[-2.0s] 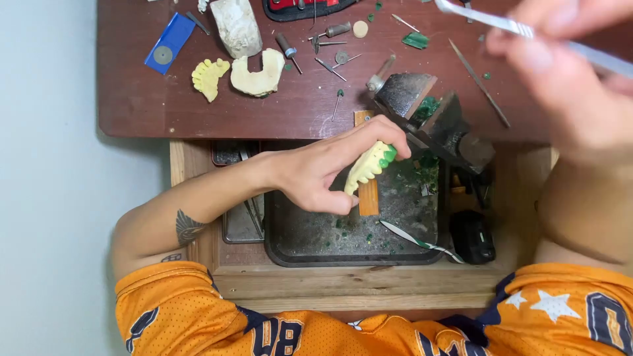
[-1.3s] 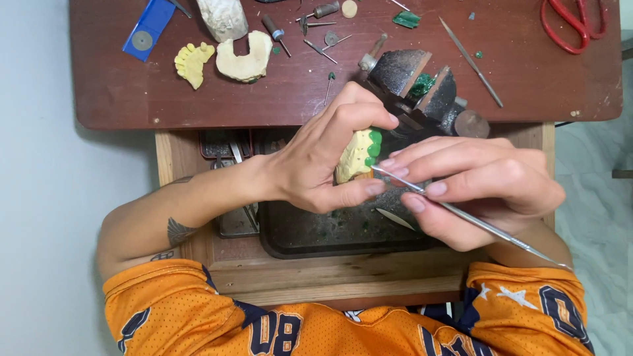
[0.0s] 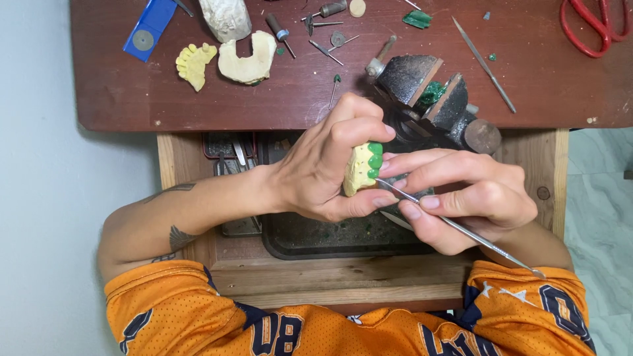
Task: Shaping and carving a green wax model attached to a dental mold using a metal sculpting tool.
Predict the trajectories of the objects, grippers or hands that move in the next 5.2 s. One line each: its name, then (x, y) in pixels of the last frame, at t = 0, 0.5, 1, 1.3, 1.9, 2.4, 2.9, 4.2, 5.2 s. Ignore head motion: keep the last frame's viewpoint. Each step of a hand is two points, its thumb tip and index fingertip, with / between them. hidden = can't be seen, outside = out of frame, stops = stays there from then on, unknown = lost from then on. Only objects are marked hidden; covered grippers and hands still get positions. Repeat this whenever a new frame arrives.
double-ended metal sculpting tool: (458, 226) (440, 221) (439, 216) (442, 218) (436, 211) (443, 209) (447, 209) (452, 212) (442, 214)
left hand: (390, 193)/(386, 129) (383, 188)/(384, 132) (384, 186)/(381, 128) (385, 187)/(379, 129) (384, 184)/(383, 128) (385, 181)/(377, 124) (386, 181)/(377, 123) (388, 183)/(379, 126) (383, 185)/(379, 126)
right hand: (404, 207)/(433, 208) (396, 210)/(427, 205) (402, 206)/(430, 203) (401, 203)/(431, 202) (397, 201)/(425, 200) (402, 196)/(430, 195) (403, 197)/(433, 196) (409, 200)/(434, 198) (398, 202)/(427, 201)

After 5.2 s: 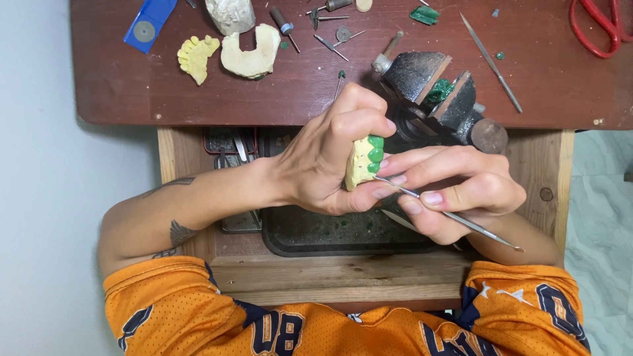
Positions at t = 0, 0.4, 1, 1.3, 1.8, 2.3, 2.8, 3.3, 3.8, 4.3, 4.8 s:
yellow dental mold with green wax teeth: (364, 161) (365, 162) (364, 157) (361, 157) (361, 158) (369, 174) (365, 162) (364, 158) stops
right hand: (403, 200)/(433, 200) (399, 202)/(430, 205) (404, 197)/(431, 196) (397, 195)/(427, 196) (401, 196)/(431, 196) (389, 201)/(414, 197) (404, 200)/(430, 200) (403, 201)/(431, 200) (396, 195)/(426, 197) (403, 194)/(432, 195) (403, 194)/(432, 193)

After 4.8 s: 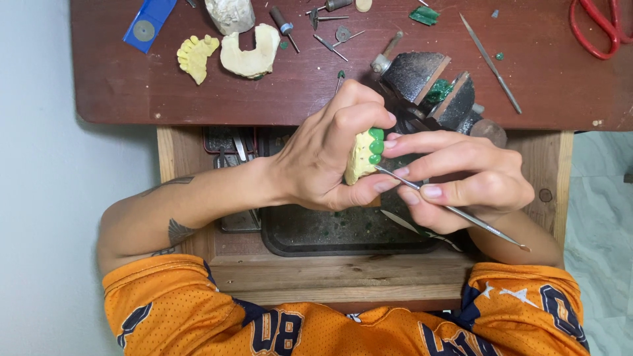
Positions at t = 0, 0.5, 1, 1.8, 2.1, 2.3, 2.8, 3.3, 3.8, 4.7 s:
double-ended metal sculpting tool: (452, 209) (454, 207) (456, 203) (473, 167) (485, 167) (463, 205) (442, 215) (430, 213) (434, 211) (427, 217)
left hand: (390, 177)/(388, 116) (390, 176)/(389, 114) (391, 175)/(388, 113) (390, 187)/(389, 132) (388, 186)/(386, 130) (385, 181)/(382, 126) (389, 176)/(385, 120) (386, 178)/(376, 122) stops
right hand: (403, 193)/(432, 192) (401, 191)/(430, 191) (402, 191)/(433, 188) (423, 170)/(455, 157) (431, 173)/(462, 157) (411, 196)/(445, 183) (396, 200)/(429, 201) (389, 196)/(420, 202) (392, 195)/(422, 201) (383, 193)/(410, 205)

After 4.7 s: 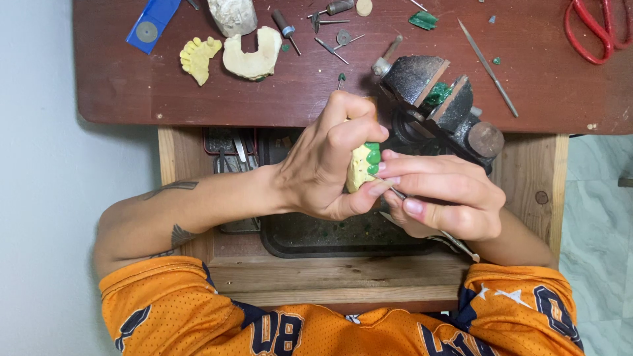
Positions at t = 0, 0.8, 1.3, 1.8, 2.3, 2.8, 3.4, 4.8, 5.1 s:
yellow dental mold with green wax teeth: (363, 165) (366, 168) (369, 143) (381, 116) (464, 127) (427, 161) (410, 164) (400, 158) (400, 153)
double-ended metal sculpting tool: (427, 218) (467, 211) (471, 195) (511, 184) (549, 211) (525, 234) (510, 233) (511, 215) (515, 220)
left hand: (386, 178)/(380, 125) (387, 188)/(386, 128) (392, 168)/(414, 102) (370, 152)/(416, 104) (452, 163)/(529, 65) (422, 187)/(481, 127) (411, 183)/(465, 122) (404, 171)/(424, 154) (401, 170)/(425, 165)
right hand: (384, 193)/(411, 205) (414, 201)/(451, 195) (418, 191)/(452, 182) (445, 187)/(480, 176) (498, 199)/(546, 192) (458, 213)/(498, 217) (440, 202)/(469, 217) (432, 195)/(470, 204) (430, 196)/(462, 203)

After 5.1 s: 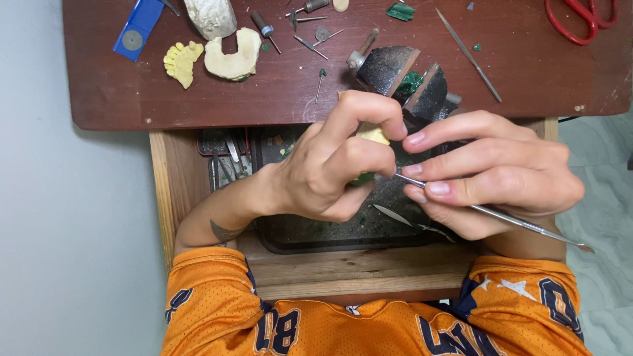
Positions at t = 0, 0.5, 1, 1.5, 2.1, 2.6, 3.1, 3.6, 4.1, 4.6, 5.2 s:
double-ended metal sculpting tool: (486, 211) (489, 193) (490, 183) (492, 184) (488, 208) (495, 194) (497, 175) (500, 188) (495, 172) (489, 160) (484, 155)
left hand: (376, 168)/(390, 161) (384, 160)/(388, 155) (382, 155)/(389, 151) (378, 158)/(391, 150) (383, 163)/(383, 156) (376, 170)/(390, 163) (378, 160)/(384, 152) (371, 171)/(380, 145) (368, 164)/(385, 152) (366, 159)/(379, 146) (363, 160)/(378, 142)
right hand: (404, 191)/(432, 196) (405, 185)/(437, 193) (409, 181)/(446, 185) (413, 179)/(446, 182) (408, 192)/(445, 197) (408, 190)/(448, 193) (410, 177)/(450, 179) (420, 185)/(454, 180) (412, 178)/(446, 173) (410, 168)/(448, 165) (409, 164)/(445, 161)

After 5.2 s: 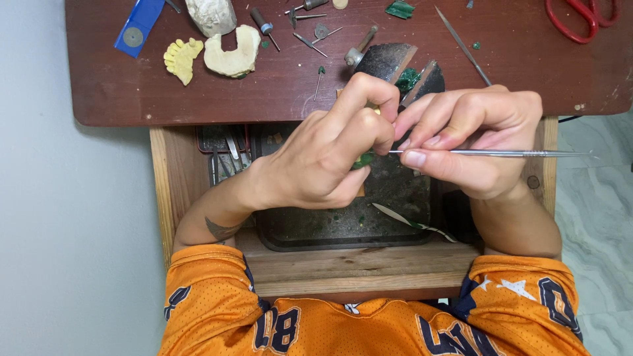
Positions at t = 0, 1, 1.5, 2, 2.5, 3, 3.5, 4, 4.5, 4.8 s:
yellow dental mold with green wax teeth: (366, 143) (371, 115) (346, 93) (359, 97) (358, 103) (361, 115) (357, 138) (356, 134) (359, 135) (361, 131)
double-ended metal sculpting tool: (487, 153) (474, 161) (466, 173) (465, 177) (462, 186) (467, 182) (468, 190) (463, 182) (445, 193) (441, 194)
left hand: (365, 159)/(380, 141) (380, 146)/(391, 76) (379, 140)/(320, 27) (386, 141)/(336, 22) (377, 140)/(351, 55) (378, 142)/(360, 81) (391, 164)/(376, 118) (389, 155)/(372, 110) (388, 156)/(375, 116) (392, 153)/(377, 105)
right hand: (411, 162)/(448, 159) (423, 155)/(464, 143) (417, 163)/(462, 155) (419, 172)/(464, 159) (413, 169)/(452, 162) (419, 172)/(458, 166) (412, 184)/(445, 178) (411, 178)/(445, 173) (400, 176)/(430, 187) (394, 169)/(422, 185)

